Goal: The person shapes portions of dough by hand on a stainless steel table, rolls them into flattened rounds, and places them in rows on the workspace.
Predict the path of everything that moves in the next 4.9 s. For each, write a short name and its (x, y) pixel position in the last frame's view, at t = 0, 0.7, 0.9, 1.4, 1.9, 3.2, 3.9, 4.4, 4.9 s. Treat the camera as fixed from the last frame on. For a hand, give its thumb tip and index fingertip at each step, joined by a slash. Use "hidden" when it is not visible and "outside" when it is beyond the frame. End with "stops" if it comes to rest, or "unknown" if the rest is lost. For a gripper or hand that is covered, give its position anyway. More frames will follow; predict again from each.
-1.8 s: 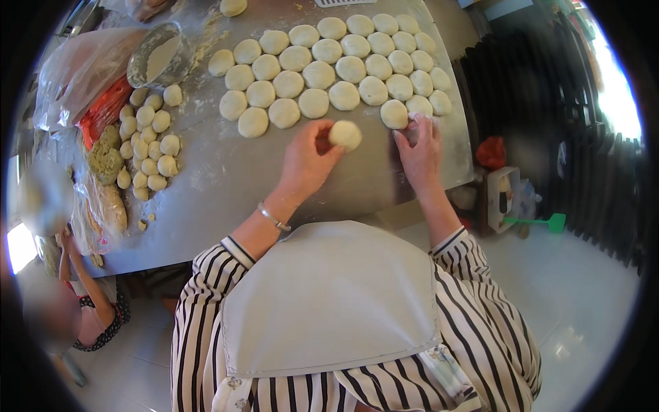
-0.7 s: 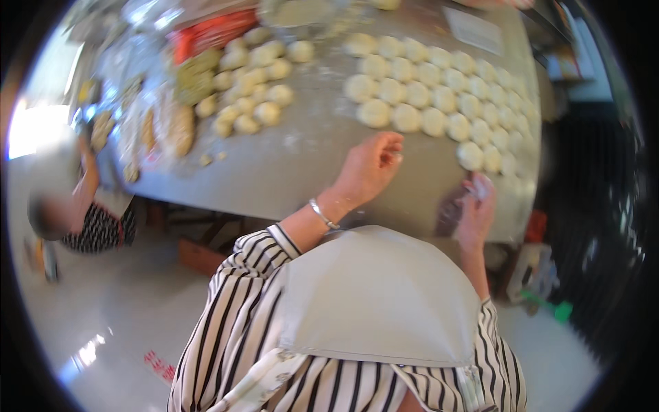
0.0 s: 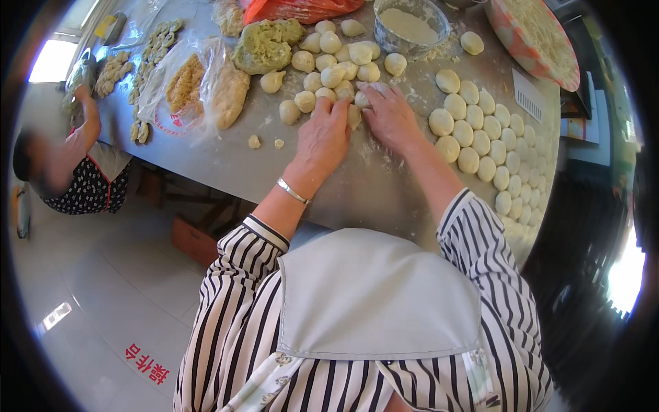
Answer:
pale dough round: (366, 99) (390, 141) (398, 179) (408, 158) (387, 136) stops
pale dough round: (350, 116) (352, 152) (350, 175) (316, 156) (303, 160) (299, 156) (302, 155) (296, 151) (289, 144)
left hand: (347, 129)/(347, 104) (362, 162)/(358, 140) (363, 178)/(356, 161) (335, 154)/(325, 146) (319, 159)/(311, 152) (320, 155)/(310, 147) (319, 153)/(308, 145) (311, 148)/(303, 143) (283, 134)/(285, 133)
right hand: (368, 112)/(365, 87) (379, 149)/(388, 133) (387, 175)/(396, 162) (389, 154)/(400, 144) (398, 79)/(400, 68) (369, 69)/(366, 67) (413, 42)/(412, 40) (458, 132)/(457, 123) (344, 212)/(341, 178)

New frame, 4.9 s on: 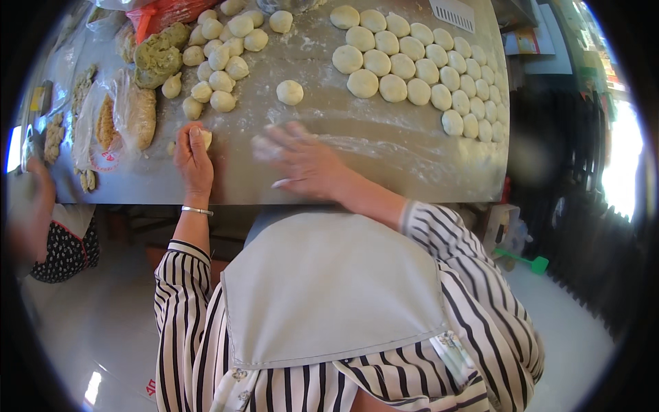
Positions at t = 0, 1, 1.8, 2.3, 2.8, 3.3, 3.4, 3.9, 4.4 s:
pale dough round: (289, 93) (347, 127) hidden hidden (344, 160) (338, 162) (337, 165) (341, 160) (341, 157)
pale dough round: (204, 139) (216, 147) hidden hidden (283, 166) (286, 165) (287, 164) (289, 163) (296, 151)
left hand: (198, 132)/(201, 130) (229, 135)/(223, 136) (290, 150)/(286, 106) (289, 145)/(279, 104) (282, 160)/(277, 143) (308, 132)/(314, 107) (308, 133)/(314, 107) (289, 151)/(282, 127) (285, 177)/(280, 141)
right hand: (280, 186)/(263, 153) (341, 113)/(342, 121) (311, 153)/(321, 111) (319, 146)/(326, 107) (345, 163)/(349, 145) (326, 129)/(325, 99) (323, 133)/(321, 102) (353, 148)/(357, 124) (352, 179)/(350, 137)

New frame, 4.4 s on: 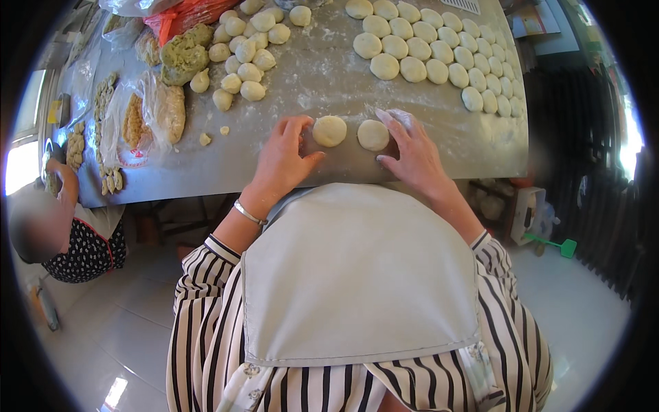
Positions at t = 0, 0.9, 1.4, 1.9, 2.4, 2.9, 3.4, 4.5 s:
pale dough round: (373, 135) (453, 97) stops
pale dough round: (329, 131) (430, 95) stops
pale dough round: (264, 60) (264, 60) (264, 60) (264, 60) (293, 76) (332, 92) (343, 112) hidden
pale dough round: (222, 99) (222, 99) (222, 99) (224, 99) (235, 99) (247, 113) (282, 139) hidden
left hand: (319, 158)/(312, 124) (422, 117)/(409, 92) (383, 106)/(379, 87) (234, 103)/(224, 86) (241, 110)/(227, 91) (268, 125)/(256, 102) (299, 140)/(286, 132) (313, 140)/(300, 106)
right hand: (383, 158)/(379, 116) (446, 120)/(461, 104) (443, 122)/(450, 109) (291, 73)/(283, 50) (299, 91)/(306, 64) (337, 103)/(341, 85) (333, 119)/(343, 104) (317, 136)/(316, 96)

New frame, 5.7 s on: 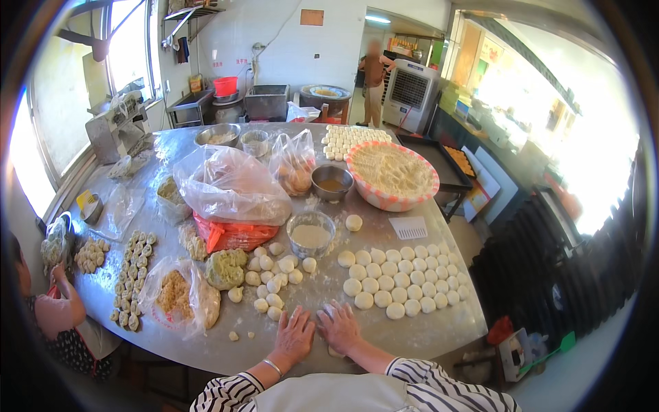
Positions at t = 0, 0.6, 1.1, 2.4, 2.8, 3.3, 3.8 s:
pale dough round: (336, 350) (335, 353) (337, 350) (346, 347) (348, 350) (347, 347) (361, 342)
left hand: (312, 332)/(312, 324) (312, 333)/(312, 321) (298, 349)/(292, 337) (298, 351)/(291, 338) (298, 350)/(292, 338) stops
right hand: (319, 328)/(319, 313) (317, 333)/(315, 314) (341, 349)/(342, 337) (340, 360)/(341, 337) (342, 363)/(345, 338) (339, 359)/(344, 339) (356, 350)/(364, 331)

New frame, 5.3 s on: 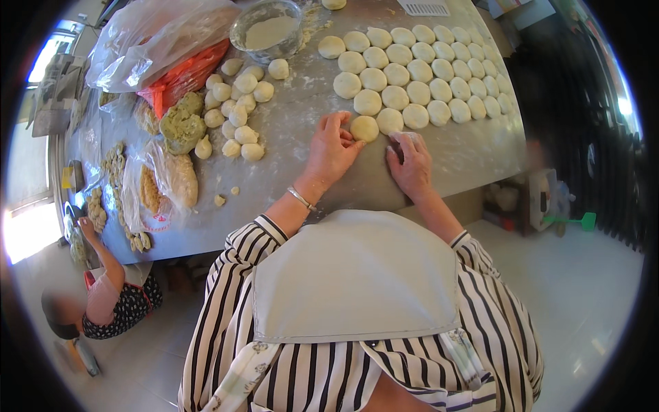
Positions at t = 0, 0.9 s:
left hand: (363, 142)/(350, 119) (237, 146)/(233, 141)
right hand: (390, 150)/(393, 135) (266, 159)/(254, 146)

